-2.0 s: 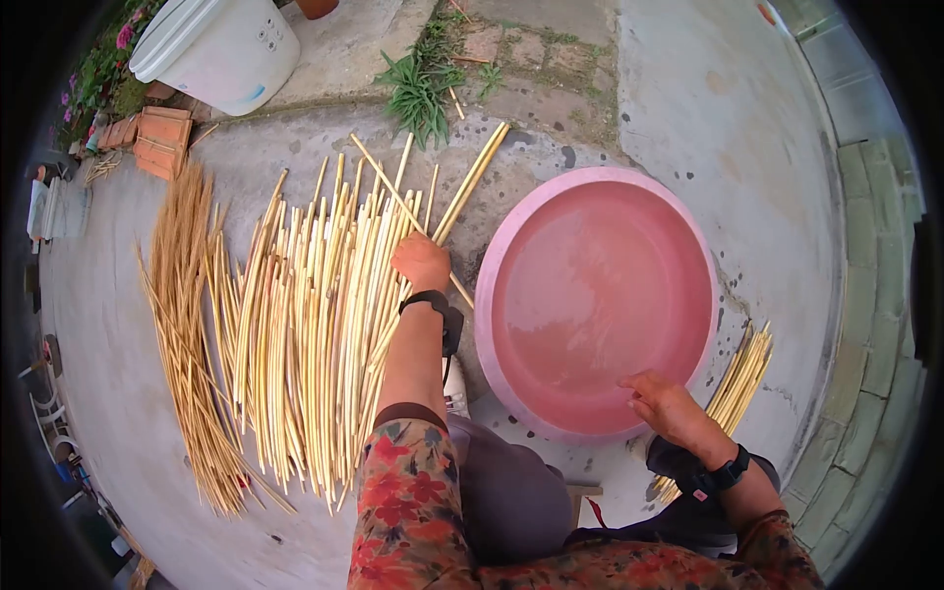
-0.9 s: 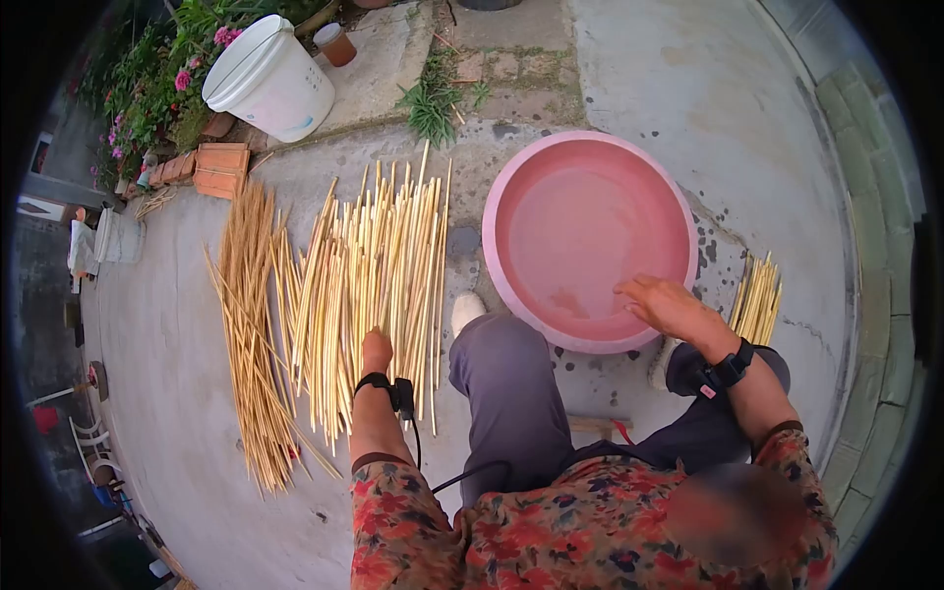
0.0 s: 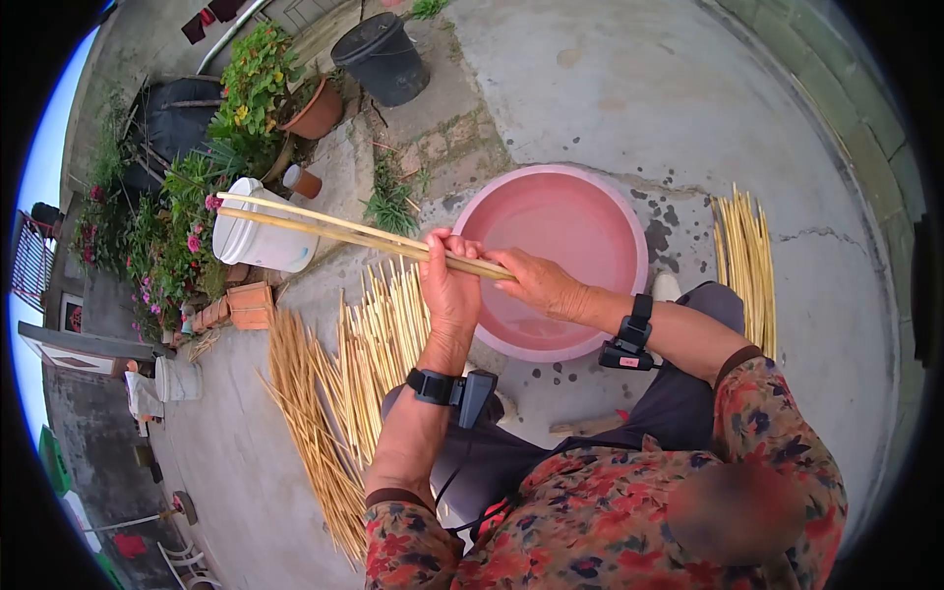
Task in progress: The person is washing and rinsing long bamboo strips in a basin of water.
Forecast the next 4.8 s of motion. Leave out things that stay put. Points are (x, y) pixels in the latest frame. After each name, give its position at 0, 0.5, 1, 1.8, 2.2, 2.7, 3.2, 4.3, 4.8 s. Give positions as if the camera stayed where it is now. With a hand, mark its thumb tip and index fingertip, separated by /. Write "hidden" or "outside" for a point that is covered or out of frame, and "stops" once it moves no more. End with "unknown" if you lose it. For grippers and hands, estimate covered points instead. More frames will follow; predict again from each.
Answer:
pair of long bamboo strips: (395, 243) (458, 272) (429, 267) (450, 244) (468, 247) (441, 255) (441, 248) (458, 206) (470, 204)
left hand: (428, 236)/(446, 235) (359, 247)/(373, 242) (447, 245)/(457, 240) (466, 234)/(474, 230) (464, 230)/(475, 221) (438, 217)/(452, 220) (423, 221)/(436, 225) (471, 205)/(477, 199) (487, 208)/(497, 199)
right hand: (499, 289)/(486, 258) (574, 296)/(577, 285) (523, 285)/(522, 279) (495, 221)/(486, 232) (494, 252)/(483, 236) (554, 269)/(550, 261) (486, 263)/(482, 248) (527, 234)/(523, 250) (531, 242)/(526, 256)

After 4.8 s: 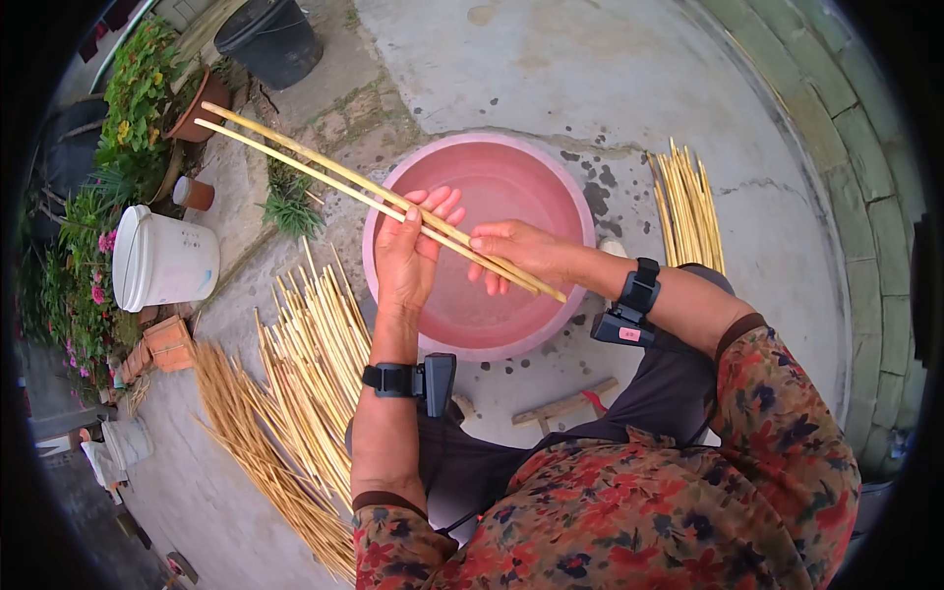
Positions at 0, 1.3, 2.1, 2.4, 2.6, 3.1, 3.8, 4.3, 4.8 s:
pair of long bamboo strips: (391, 205) (379, 221) (385, 252) (406, 264) (411, 249) (409, 241) (426, 229) (407, 286) (436, 240)
left hand: (415, 208)/(426, 193) (365, 205)/(371, 200) (336, 216)/(356, 209) (298, 225)/(313, 204) (322, 207)/(328, 190) (304, 216)/(333, 206) (392, 199)/(405, 199) (241, 259)/(260, 244) (225, 294)/(242, 252)
right hand: (477, 245)/(472, 262) (494, 265)/(489, 277) (488, 285)/(486, 311) (519, 295)/(517, 322) (528, 286)/(531, 304) (542, 268)/(543, 258) (443, 228)/(454, 244) (465, 296)/(471, 299) (466, 246)/(461, 229)

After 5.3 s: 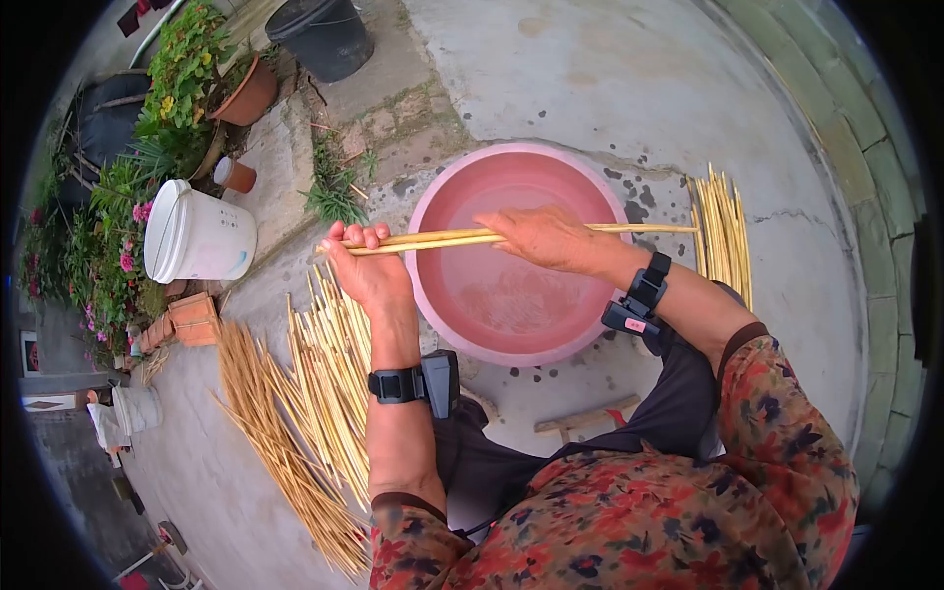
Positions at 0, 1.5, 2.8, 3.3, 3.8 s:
pair of long bamboo strips: (509, 233) (450, 215) (394, 238) (428, 209) (439, 217)
left hand: (320, 242)/(340, 227) (475, 220)/(471, 198) (430, 240)/(429, 233) (465, 209)/(463, 203) (447, 200)/(454, 194)
right hand: (498, 246)/(502, 230) (538, 271)/(529, 288) (546, 240)/(538, 249) (474, 229)/(467, 216) (496, 247)/(485, 223)

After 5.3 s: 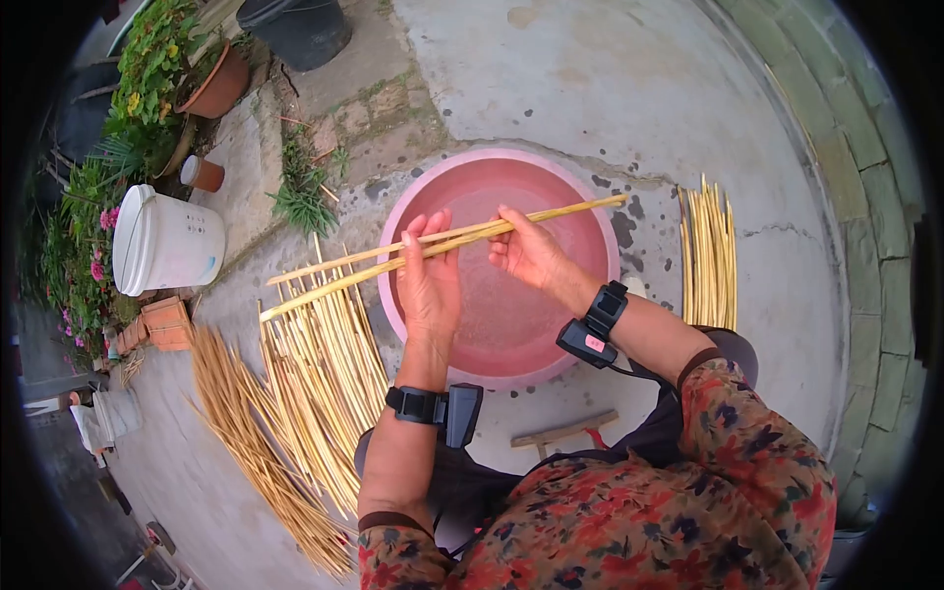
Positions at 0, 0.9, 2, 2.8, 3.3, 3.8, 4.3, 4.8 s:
pair of long bamboo strips: (445, 240) (385, 282) (438, 249) (406, 261) (430, 253) (457, 258) (464, 250) (451, 265)
left hand: (422, 233)/(435, 216) (320, 255)/(344, 262) (421, 226)/(440, 225) (381, 229)/(395, 227) (449, 244)/(460, 241) (498, 264)/(507, 260) (503, 256)/(514, 254) (489, 261)/(493, 252)
right hand: (518, 194)/(506, 211) (510, 278)/(505, 274) (466, 266)/(462, 242) (520, 300)/(521, 291) (506, 312)/(501, 294) (503, 310)/(493, 295) (511, 309)/(505, 297) (505, 305)/(504, 296)

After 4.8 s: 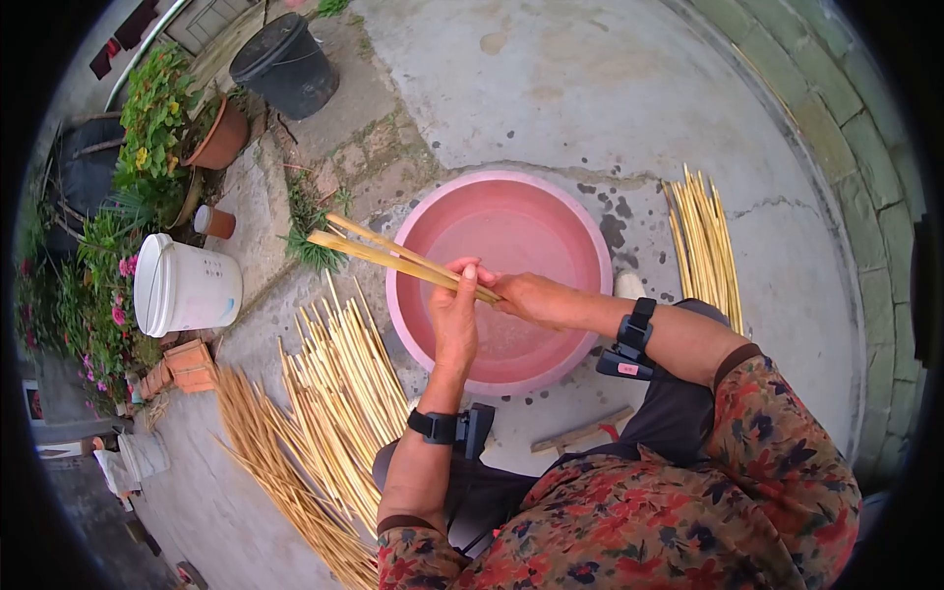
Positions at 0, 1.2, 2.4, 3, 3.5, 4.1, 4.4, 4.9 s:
pair of long bamboo strips: (443, 277) (440, 265) (435, 266) (431, 272) (431, 297) (437, 304) (435, 297) (438, 292)
left hand: (472, 268)/(475, 260) (446, 265)/(448, 256) (437, 263)/(439, 249) (424, 262)/(426, 249) (340, 267)/(341, 250) (295, 293)/(341, 273) (317, 279)/(330, 239) (335, 273)/(345, 254)

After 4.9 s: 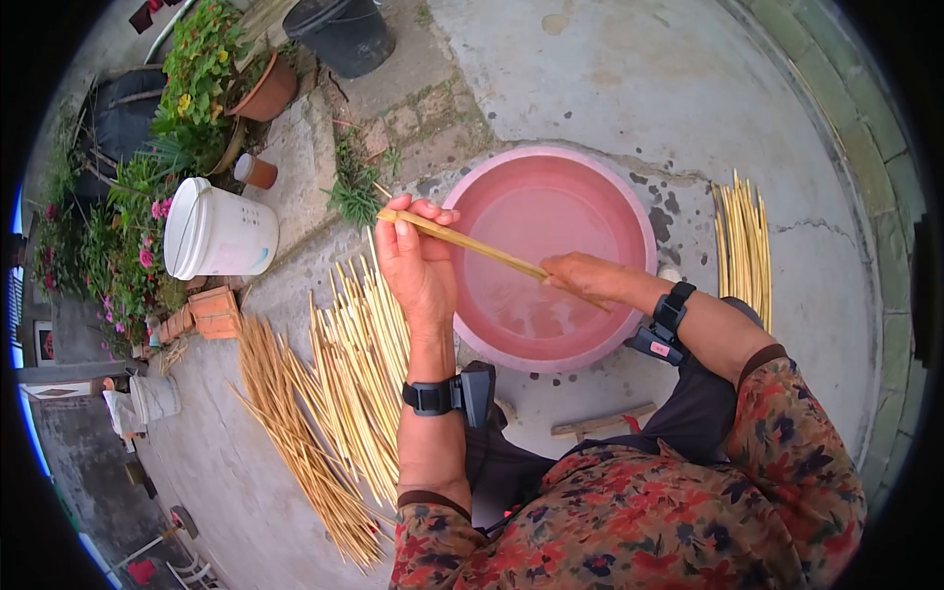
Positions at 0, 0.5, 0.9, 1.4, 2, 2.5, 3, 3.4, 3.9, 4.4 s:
pair of long bamboo strips: (494, 254) (489, 254) (485, 260) (513, 266) (534, 258) (523, 237) (519, 243) (542, 253) (548, 247) (499, 253)
left hand: (397, 219)/(409, 201) (406, 220)/(421, 203) (363, 231)/(387, 233) (315, 267)/(324, 250) (318, 269)/(334, 241) (481, 222)/(479, 208) (447, 219)/(444, 205) (356, 236)/(376, 234) (456, 230)/(484, 220) (329, 258)/(350, 254)
right hand: (547, 285)/(551, 281) (545, 282)/(547, 276) (534, 278)/(527, 267) (539, 271)/(525, 257) (557, 267)/(542, 247) (553, 251)/(542, 264) (549, 265)/(556, 258) (569, 261)/(553, 246) (560, 258)/(538, 236) (588, 248)/(577, 233)

